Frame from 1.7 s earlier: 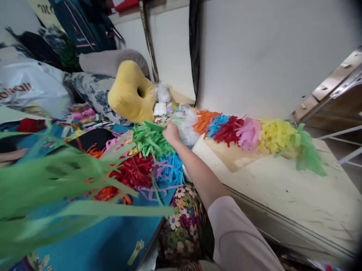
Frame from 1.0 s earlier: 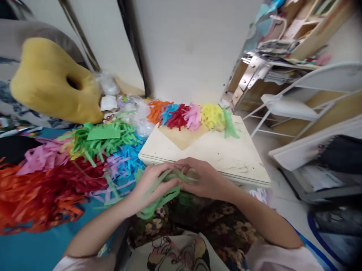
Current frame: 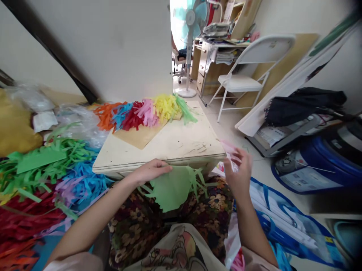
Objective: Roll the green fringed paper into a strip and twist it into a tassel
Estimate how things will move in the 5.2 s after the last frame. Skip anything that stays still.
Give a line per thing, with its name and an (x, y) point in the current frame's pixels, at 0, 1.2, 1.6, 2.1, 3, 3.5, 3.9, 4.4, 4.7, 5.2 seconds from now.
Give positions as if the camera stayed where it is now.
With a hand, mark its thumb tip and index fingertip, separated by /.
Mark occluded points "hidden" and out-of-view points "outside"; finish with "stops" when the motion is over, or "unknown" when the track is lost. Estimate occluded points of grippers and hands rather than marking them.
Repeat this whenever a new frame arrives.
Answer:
green fringed tissue paper: (171, 187) (164, 203) (170, 190) (181, 192) (177, 143) (171, 142) (170, 142) (171, 146) (170, 150) (169, 146)
left hand: (176, 167)/(171, 176) (170, 174)/(163, 186) unknown
right hand: (223, 158)/(232, 147) (186, 185)/(170, 186) (187, 205)/(190, 205) (206, 170)/(202, 169) (218, 147)/(215, 146) (231, 125)/(237, 118) (162, 158)/(168, 133) (171, 165)/(175, 139) (177, 163)/(172, 153) (172, 151)/(174, 153)

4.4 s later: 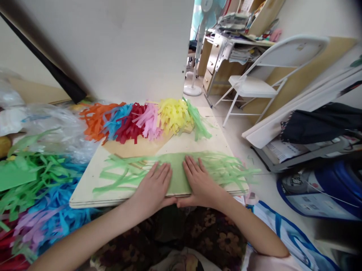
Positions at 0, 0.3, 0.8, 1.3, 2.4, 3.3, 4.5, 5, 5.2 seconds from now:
green fringed tissue paper: (178, 173) (177, 181) (175, 179) (175, 176) (180, 177) stops
left hand: (177, 198)/(173, 171) (173, 201)/(180, 199) (174, 188)/(168, 197) (169, 172)/(160, 183) (168, 166)/(157, 175) (170, 161)/(171, 163) (167, 184)/(165, 178) (168, 183)/(163, 182) (167, 185)/(164, 184)
right hand: (177, 206)/(182, 163) (185, 202)/(178, 186) (180, 189)/(181, 189) (183, 174)/(190, 179) (193, 170)/(202, 180) (193, 172)/(198, 170) (196, 185)/(198, 179) (197, 181)/(197, 181) (196, 184)/(195, 184)

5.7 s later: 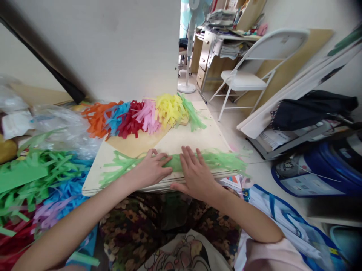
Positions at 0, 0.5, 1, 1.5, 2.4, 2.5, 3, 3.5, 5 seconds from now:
green fringed tissue paper: (176, 163) (180, 162) (177, 162) (180, 165) (177, 170) (178, 170) (180, 168) (180, 168) (179, 171)
left hand: (169, 173)/(166, 172) (166, 172)/(163, 172) (202, 190)/(190, 162) (180, 179)/(174, 163) (174, 178)/(175, 178) (172, 175)/(172, 179) (167, 165)/(164, 172) (166, 165)/(163, 171) (176, 179)/(179, 176)
right hand: (172, 179)/(181, 154) (178, 187)/(189, 153) (191, 170)/(189, 155) (184, 182)/(187, 156) (183, 177)/(181, 179) (186, 175)/(185, 178) (191, 165)/(198, 169) (191, 164)/(199, 167) (183, 178)/(181, 176)

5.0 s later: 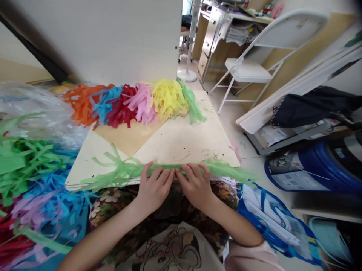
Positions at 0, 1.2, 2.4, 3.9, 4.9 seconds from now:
left hand: (171, 175)/(174, 172) (165, 163)/(157, 169) (160, 183)/(163, 172) (170, 171)/(165, 174) (160, 169)/(158, 173)
right hand: (179, 175)/(177, 172) (192, 165)/(200, 166) (175, 180)/(165, 161) (177, 171)/(179, 174) (195, 168)/(196, 170)

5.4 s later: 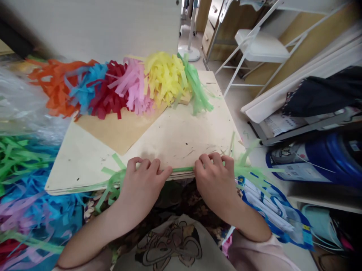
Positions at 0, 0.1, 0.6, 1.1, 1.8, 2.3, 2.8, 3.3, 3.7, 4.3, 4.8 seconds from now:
green fringed tissue paper: (183, 170) (181, 170) (176, 167) (179, 172) (186, 261) outside outside (166, 257) (179, 253) (164, 230) (151, 216)
left hand: (155, 170)/(165, 170) (159, 170)/(166, 172) (165, 184)/(174, 170) (164, 179)/(169, 174) (160, 269)/(180, 268) (172, 261)/(172, 227) (167, 253)/(161, 227) (161, 229)/(161, 212) (165, 239)/(164, 232) (144, 243)/(148, 244) (141, 223)/(145, 219)
right hand: (200, 167)/(199, 171) (198, 168)/(194, 171) (186, 185)/(180, 167) (196, 175)/(191, 169) (211, 252)/(217, 254) (177, 269)/(182, 259) (163, 254)/(170, 234) (162, 226)/(167, 229) (176, 224)/(178, 230) (174, 227)/(174, 232) (152, 217)/(153, 222)

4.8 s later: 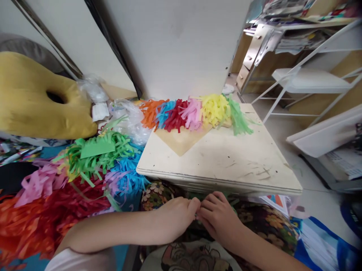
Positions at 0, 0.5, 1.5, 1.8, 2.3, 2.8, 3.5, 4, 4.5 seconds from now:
green fringed tissue paper: (198, 212) (199, 206) (219, 226) (241, 243) (245, 234) (250, 234) (245, 222) (244, 221) (248, 223)
small thin clear tie: hidden hidden (188, 190) (218, 201) (224, 205) (231, 205) (232, 200) stops
left hand: (190, 214)/(193, 213) (137, 124)/(139, 124) (188, 192)/(189, 191) (219, 201)/(213, 195) (226, 205)/(206, 203) (235, 209)/(212, 200) (231, 199)/(225, 195) (233, 201)/(230, 192) (232, 200)/(228, 193)
right hand: (199, 213)/(199, 218) (196, 206)/(195, 207) (213, 205)/(209, 205) (232, 210)/(232, 213) (238, 209)/(227, 206) (239, 207)/(231, 208) (240, 199)/(236, 204) (239, 201)/(237, 203) (243, 202)/(236, 201)

